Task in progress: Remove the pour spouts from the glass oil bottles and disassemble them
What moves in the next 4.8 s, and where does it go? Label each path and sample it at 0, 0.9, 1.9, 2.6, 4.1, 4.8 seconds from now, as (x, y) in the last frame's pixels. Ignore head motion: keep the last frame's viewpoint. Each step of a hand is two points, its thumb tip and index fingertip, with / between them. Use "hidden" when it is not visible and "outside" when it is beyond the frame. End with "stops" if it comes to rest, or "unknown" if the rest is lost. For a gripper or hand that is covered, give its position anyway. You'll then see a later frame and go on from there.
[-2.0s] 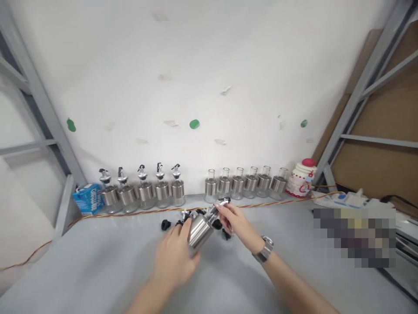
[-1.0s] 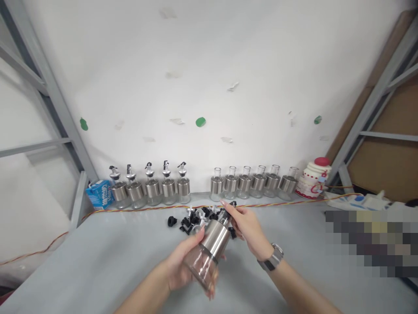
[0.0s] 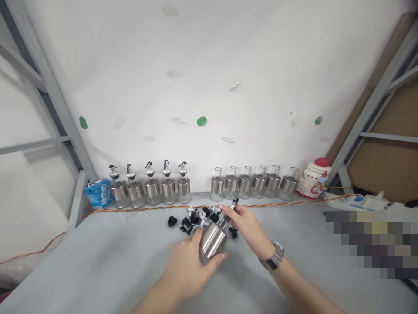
glass oil bottle with steel sleeve: (212, 242) (212, 243) (217, 251) (214, 245) (220, 252) (202, 230)
silver pour spout: (233, 206) (231, 206) (231, 208) (234, 207) (238, 205) (219, 228)
black spout stopper: (227, 216) (226, 216) (229, 217) (228, 218) (236, 215) hidden
left hand: (221, 253)/(211, 236) (222, 252)/(214, 240) (214, 237)/(224, 256) (224, 251)/(216, 242) (219, 242)/(226, 259) (201, 222)/(208, 222)
right hand: (223, 207)/(226, 216) (224, 205)/(233, 219) (226, 206)/(235, 218) (223, 205)/(225, 216) (230, 203)/(233, 217) (213, 239)/(215, 239)

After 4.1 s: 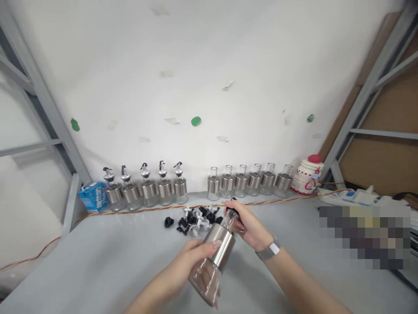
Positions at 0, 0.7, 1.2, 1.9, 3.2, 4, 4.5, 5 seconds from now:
glass oil bottle with steel sleeve: (216, 251) (198, 230) (195, 226) (207, 188) (198, 187) stops
silver pour spout: (233, 204) (214, 227) (199, 226) (178, 223) (191, 221) (209, 228) (205, 231) (203, 232)
black spout stopper: (231, 214) hidden hidden hidden hidden (204, 232) (202, 236) (199, 233)
left hand: (214, 241)/(221, 257) (196, 222)/(203, 222) (195, 221)/(202, 220) (188, 216)/(182, 204) (198, 222)/(199, 222) (208, 239)/(203, 237) (204, 241)/(204, 242) (197, 230)/(203, 238)
right hand: (225, 202)/(228, 216) (208, 238)/(211, 238) (216, 248)/(204, 219) (203, 192)/(207, 179) (208, 204)/(203, 201) (212, 214)/(217, 228) (209, 217)/(212, 240) (206, 226)/(207, 239)

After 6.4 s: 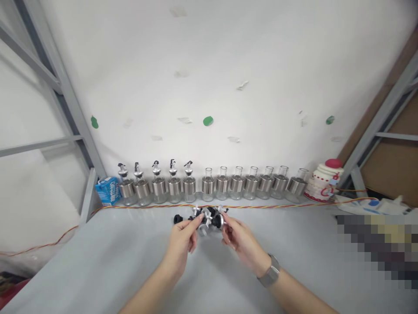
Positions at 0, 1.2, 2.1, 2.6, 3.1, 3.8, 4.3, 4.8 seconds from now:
silver pour spout: (221, 221) (211, 227) (218, 220) (212, 227) (212, 226) (213, 231) stops
black spout stopper: (216, 221) (204, 230) (192, 230) (185, 230) stops
right hand: (224, 213)/(226, 228) (216, 231)/(215, 238) (221, 218)/(223, 229) (217, 221)/(217, 236) (221, 216)/(222, 234) (219, 223)/(222, 234) stops

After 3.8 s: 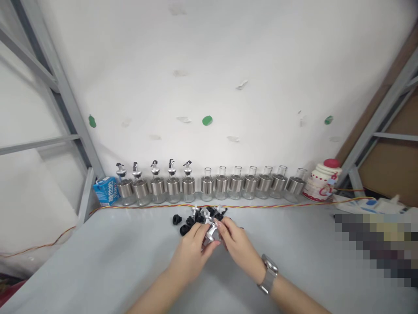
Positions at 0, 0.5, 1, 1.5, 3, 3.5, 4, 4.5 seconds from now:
left hand: (215, 241)/(213, 227) (216, 242)/(213, 227) (215, 243)/(213, 225) (218, 239)/(221, 239) (204, 230)/(204, 217) (213, 231)/(216, 223) (203, 221)/(208, 224) (203, 219)/(206, 217)
right hand: (218, 223)/(221, 234) (218, 222)/(221, 232) (217, 221)/(221, 233) (219, 222)/(222, 233) (232, 208)/(226, 218) (220, 222)/(223, 234) (213, 232)/(210, 235) (213, 233)/(213, 232)

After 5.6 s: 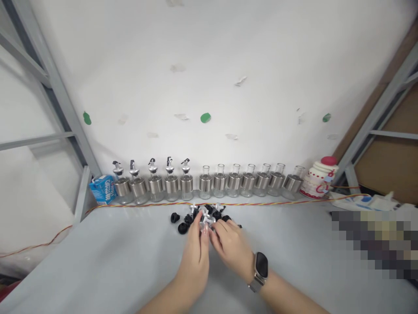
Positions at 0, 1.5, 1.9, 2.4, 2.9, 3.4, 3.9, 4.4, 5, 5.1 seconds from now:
silver pour spout: (208, 224) (211, 234) (211, 241) (210, 237) (209, 246) (207, 242) (210, 251) (211, 244) (190, 216) (189, 216)
black spout flip cap: hidden hidden (222, 243) (215, 243) (215, 244) (215, 244) (215, 245) (230, 225) (217, 229) (217, 236)
right hand: (212, 229)/(212, 235) (217, 237)/(210, 222) (218, 248)/(209, 224) (212, 250)/(207, 226) (213, 235)/(206, 231) (213, 232)/(209, 236) (210, 248)/(213, 243) (235, 216)/(226, 229) (223, 213)/(220, 213) (223, 213)/(220, 214)

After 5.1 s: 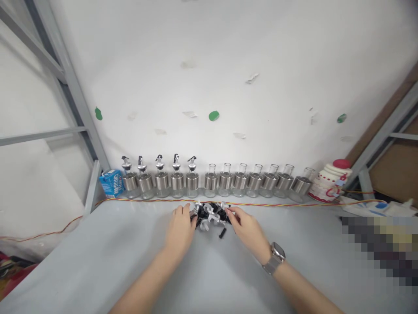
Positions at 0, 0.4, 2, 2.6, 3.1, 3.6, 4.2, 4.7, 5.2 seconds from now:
glass oil bottle with steel sleeve: (192, 182) (192, 182) (202, 213) (205, 214) (203, 214) (216, 227) (214, 226) (222, 237) (217, 235)
silver pour spout with black cap: (192, 162) (192, 162) (217, 177) (222, 181) (227, 190) (241, 201) (236, 196) (241, 195) (240, 202)
left hand: (195, 215)/(193, 206) (193, 215)/(193, 202) (206, 223)/(197, 203) (208, 223)/(199, 205) (199, 223)/(197, 202) (209, 241)/(211, 218) (209, 239)/(210, 220) (228, 264)/(225, 236) (223, 261)/(221, 240)
right hand: (229, 211)/(225, 212) (205, 188)/(203, 181) unknown

